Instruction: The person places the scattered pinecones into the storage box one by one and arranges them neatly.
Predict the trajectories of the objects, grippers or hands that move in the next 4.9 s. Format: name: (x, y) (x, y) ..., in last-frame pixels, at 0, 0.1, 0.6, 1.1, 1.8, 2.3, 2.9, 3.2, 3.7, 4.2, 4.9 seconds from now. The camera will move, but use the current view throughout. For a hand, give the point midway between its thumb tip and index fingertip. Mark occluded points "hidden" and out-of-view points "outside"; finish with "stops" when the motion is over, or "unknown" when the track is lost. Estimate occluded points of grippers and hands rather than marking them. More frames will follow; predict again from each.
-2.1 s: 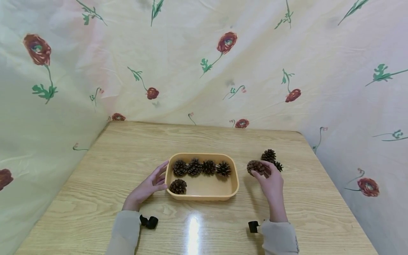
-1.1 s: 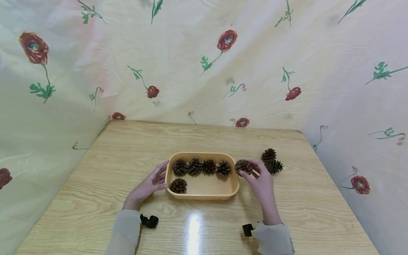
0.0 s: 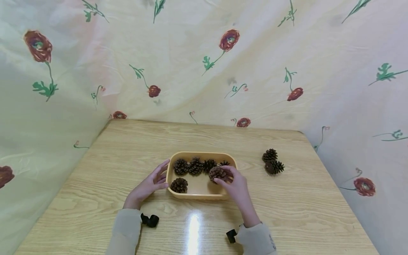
brown pinecone: (218, 175) (215, 176) (205, 183) (198, 186) (196, 187) (196, 187) (196, 187) (193, 187) stops
right hand: (228, 174) (225, 175) (214, 181) (207, 183) (204, 184) (204, 184) (207, 183) (212, 181) (220, 178) (230, 175) (249, 170)

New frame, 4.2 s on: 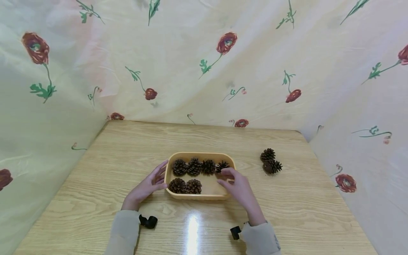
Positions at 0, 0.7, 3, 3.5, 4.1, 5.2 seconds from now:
brown pinecone: (272, 166) (272, 166) (274, 171) (274, 171) (272, 170) (256, 166)
right hand: (229, 176) (248, 170) (288, 171) (288, 172) (286, 170) (270, 164)

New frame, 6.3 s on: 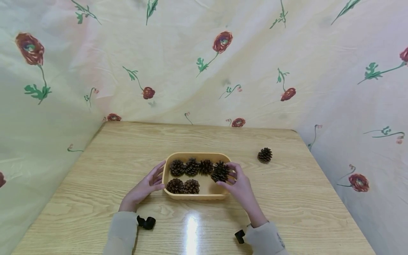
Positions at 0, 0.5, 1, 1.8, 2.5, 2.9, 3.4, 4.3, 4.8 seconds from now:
brown pinecone: (221, 173) (212, 180) (212, 181) (207, 187) stops
right hand: (231, 174) (221, 179) (220, 180) (219, 184) (222, 183) (231, 180) (246, 172) (273, 163) (280, 155)

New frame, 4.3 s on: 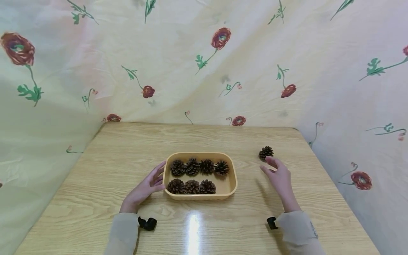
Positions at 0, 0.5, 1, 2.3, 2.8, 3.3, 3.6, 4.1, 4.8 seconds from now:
brown pinecone: (266, 153) (266, 153) (266, 155) (266, 155) (265, 154) (257, 156) (251, 159) (238, 167) (227, 178)
right hand: (274, 161) (281, 153) (281, 150) (279, 153) (277, 153) (270, 155) (264, 158) (251, 165) (239, 177)

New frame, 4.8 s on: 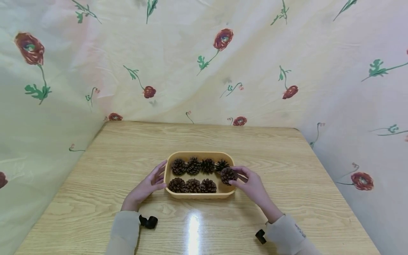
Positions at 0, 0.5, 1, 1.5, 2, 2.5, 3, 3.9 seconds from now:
brown pinecone: (229, 176) (228, 180) (225, 183) (225, 184) (223, 184) (224, 184) (224, 185) hidden
right hand: (240, 176) (238, 180) (236, 183) stops

